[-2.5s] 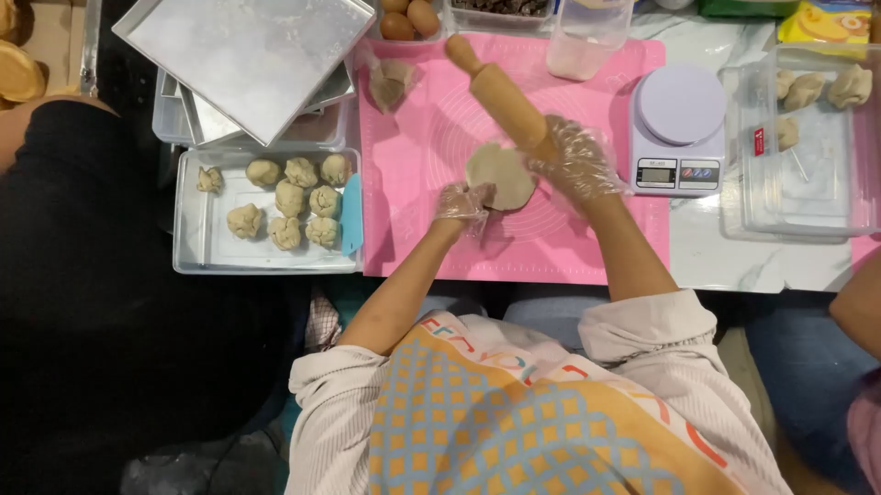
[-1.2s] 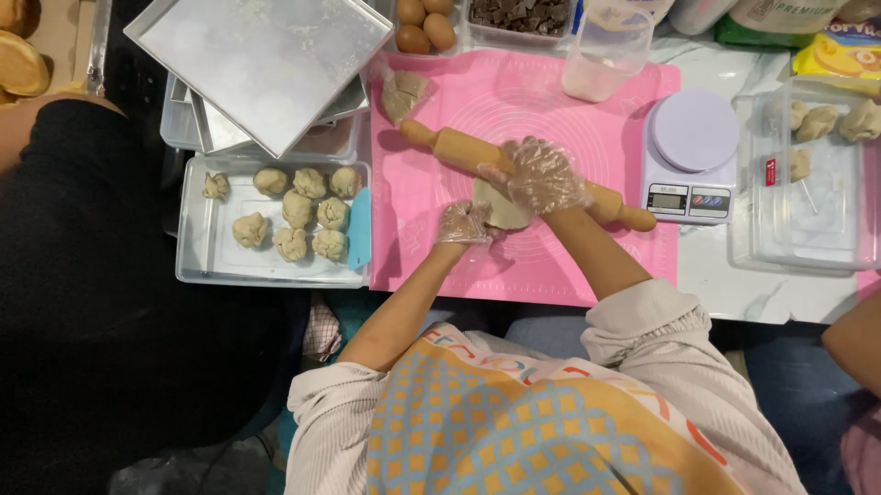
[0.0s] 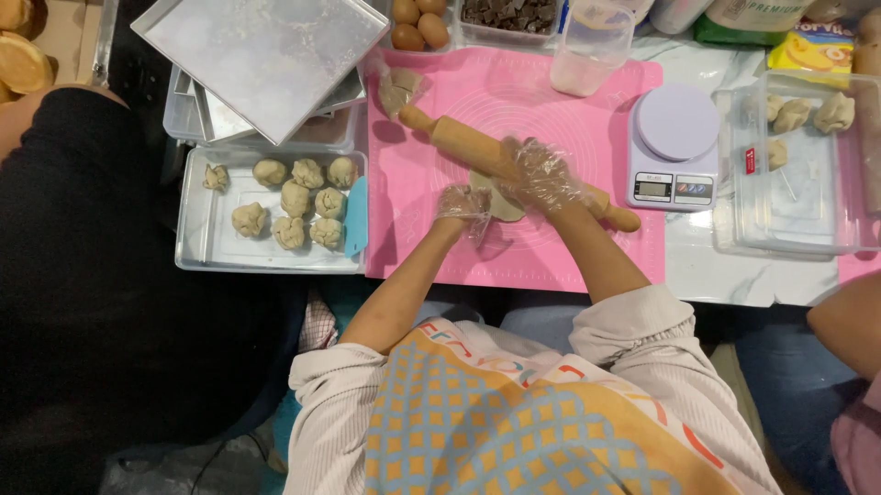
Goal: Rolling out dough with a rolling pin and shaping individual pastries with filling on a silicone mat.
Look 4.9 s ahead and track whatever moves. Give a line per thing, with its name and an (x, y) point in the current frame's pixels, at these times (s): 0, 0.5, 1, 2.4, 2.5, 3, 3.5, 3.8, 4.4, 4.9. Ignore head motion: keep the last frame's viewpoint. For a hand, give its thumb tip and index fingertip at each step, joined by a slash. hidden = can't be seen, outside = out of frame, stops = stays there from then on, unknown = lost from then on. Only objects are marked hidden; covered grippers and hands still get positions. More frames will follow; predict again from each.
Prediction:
wooden rolling pin: (519, 168) (520, 163) (518, 159) (511, 173) (516, 162) (516, 162) (556, 141) (511, 151) (506, 154) (508, 144)
flattened dough disc: (497, 190) (498, 193) (496, 195) (497, 200) (498, 196) (497, 198) (491, 173) stops
left hand: (488, 202)/(482, 200) (485, 202)/(478, 206) (484, 202)/(477, 209) (473, 184)/(471, 189) (474, 185)/(473, 191) (470, 185)/(471, 188) (479, 168)/(472, 165) (479, 187)/(469, 191) (478, 185)/(469, 197) (482, 176)/(473, 192)
right hand: (497, 189)/(510, 156) (474, 155)/(498, 135) (477, 151)/(502, 146) (475, 171)/(503, 145) (487, 158)/(510, 140) (482, 156)/(507, 142) (523, 162)/(553, 133) (497, 179)/(514, 148) (470, 160)/(489, 128) (472, 143)/(495, 127)

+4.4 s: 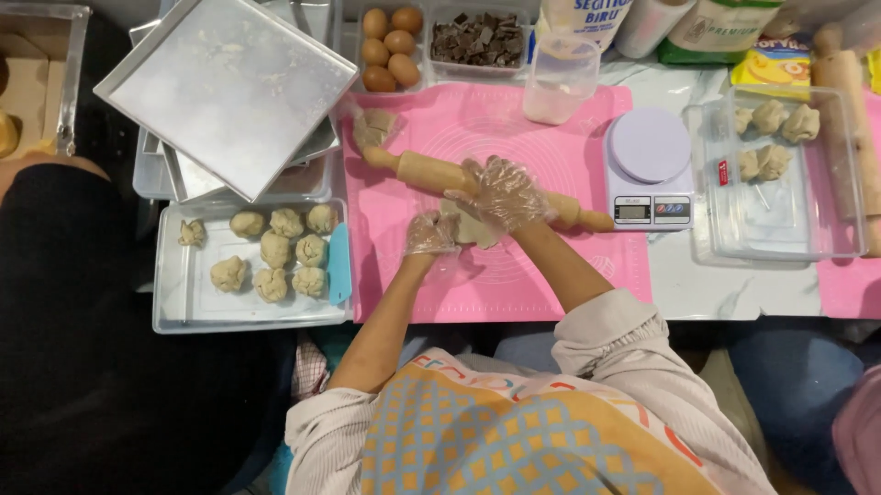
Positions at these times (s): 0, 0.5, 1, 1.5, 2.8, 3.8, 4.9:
right hand: (451, 199)/(468, 165) (452, 183)/(474, 164) (454, 182)/(477, 167) (450, 181)/(477, 167) (456, 199)/(478, 174) (450, 210)/(467, 180) (456, 190)/(478, 181)

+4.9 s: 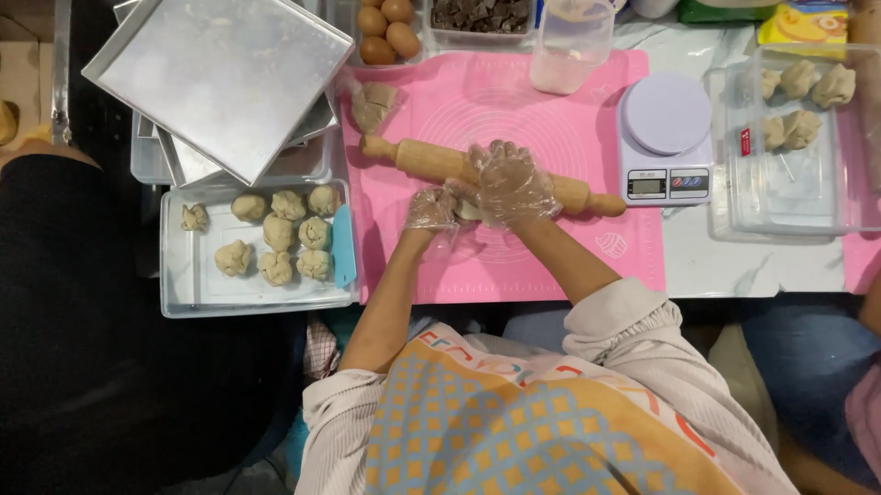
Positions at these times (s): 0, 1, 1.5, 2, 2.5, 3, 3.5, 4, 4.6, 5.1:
wooden rolling pin: (493, 176) (572, 155) (505, 186) (508, 175) (508, 174) (505, 173) (534, 167) (495, 190) (499, 184) (498, 183)
flattened dough disc: (476, 195) (501, 181) (493, 203) (493, 204) (493, 204) (492, 204) (486, 198) (481, 204) stops
left hand: (463, 197)/(461, 205) (504, 194)/(491, 195) (474, 200)/(467, 202) (470, 202)/(467, 209) (470, 205)/(466, 212) (472, 191)/(470, 192) (469, 209)/(460, 213) (462, 202)/(459, 206) stops
right hand: (459, 170)/(482, 160) (531, 179)/(554, 153) (491, 205)/(510, 180) (475, 177)/(495, 152) (469, 177)/(494, 151) (488, 203)/(501, 162) (508, 190)/(540, 159) (467, 212)/(480, 176) (464, 193)/(477, 163) (451, 177)/(472, 147)

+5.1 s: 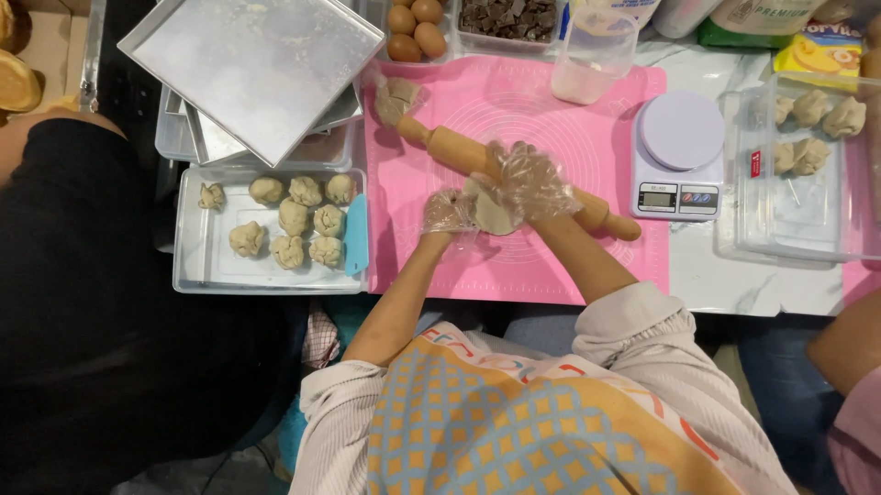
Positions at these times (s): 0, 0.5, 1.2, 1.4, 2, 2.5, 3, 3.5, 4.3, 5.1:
wooden rolling pin: (518, 179) (530, 163) (519, 173) (514, 179) (515, 167) (515, 171) (542, 158) (512, 178) (511, 168) (532, 174)
left hand: (475, 201)/(471, 203) (499, 188)/(490, 185) (484, 199)/(472, 199) (478, 190)/(473, 196) (474, 200)/(467, 203) (472, 188)/(467, 190) (482, 201)/(474, 201) (473, 199)/(469, 205) (476, 196)/(470, 200) (484, 203)/(475, 204)
right hand: (473, 169)/(494, 142) (516, 191)/(534, 158) (503, 200)/(516, 163) (500, 201)/(507, 169) (474, 171)/(487, 140) (478, 188)/(488, 139) (522, 177)/(539, 142) (483, 195)/(494, 152) (479, 174)/(500, 150) (508, 197)/(526, 167)

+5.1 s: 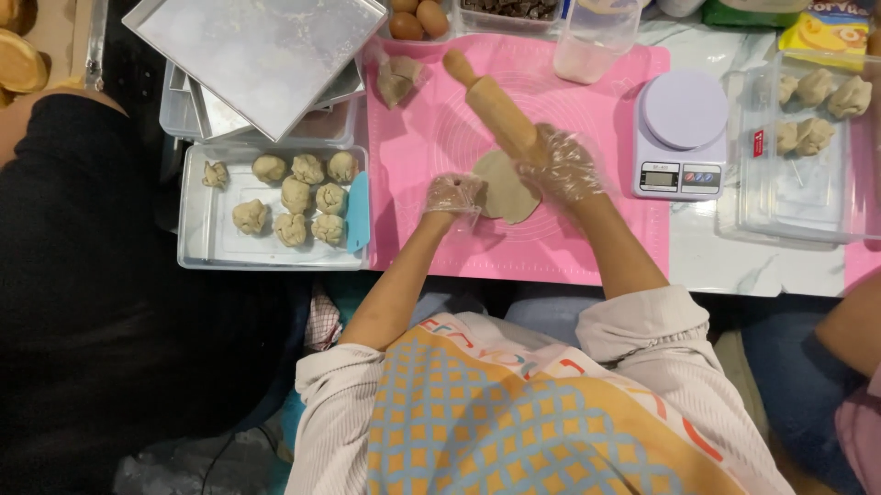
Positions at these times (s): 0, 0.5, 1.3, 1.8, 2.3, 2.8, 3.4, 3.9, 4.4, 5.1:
wooden rolling pin: (533, 151) (525, 165) (523, 161) (533, 159) (649, 140) (618, 157) (618, 161) (618, 159) (541, 151) (516, 152)
flattened dough disc: (505, 186) (503, 193) (502, 191) (505, 188) (523, 171) (505, 164) (508, 164) (507, 163) (505, 176) (497, 181)
left hand: (485, 185)/(476, 186) (481, 184)/(478, 190) (481, 188)/(477, 190) (489, 178)/(481, 178) (532, 157)/(526, 158) (476, 175)/(473, 178) (486, 184)/(480, 183) (484, 179)/(479, 180) (495, 193)/(487, 194) (477, 187)/(472, 189)
right hand: (508, 174)/(526, 145) (491, 161)/(510, 137) (490, 160)/(507, 134) (506, 169)/(524, 131) (630, 122)/(674, 119) (599, 135)/(642, 116) (608, 138)/(650, 118) (594, 151)/(640, 124) (517, 165)/(538, 118) (474, 149)/(494, 125)

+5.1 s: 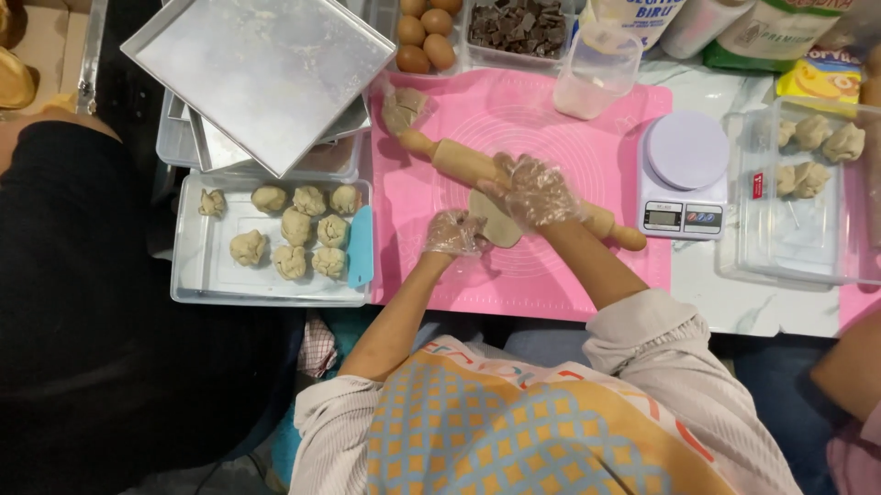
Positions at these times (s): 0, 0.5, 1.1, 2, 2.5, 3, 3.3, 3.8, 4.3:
wooden rolling pin: (522, 190) (523, 186) (522, 182) (542, 182) (505, 203) (506, 194) (508, 188) (531, 174) (560, 172)
left hand: (479, 219)/(474, 220) (482, 220)/(478, 225) (483, 217)/(479, 220) (475, 221)/(469, 223) (469, 216)/(467, 224) (470, 221)/(465, 225) (466, 222)/(464, 228) (495, 191)/(486, 189) (496, 229)/(478, 229)
right hand: (480, 186)/(499, 161) (482, 182)/(502, 161) (481, 172)/(501, 154) (516, 199)/(540, 181) (471, 211)/(487, 179) (466, 191)/(494, 171) (473, 180)/(497, 166) (515, 206)/(531, 179) (539, 185)/(560, 165)

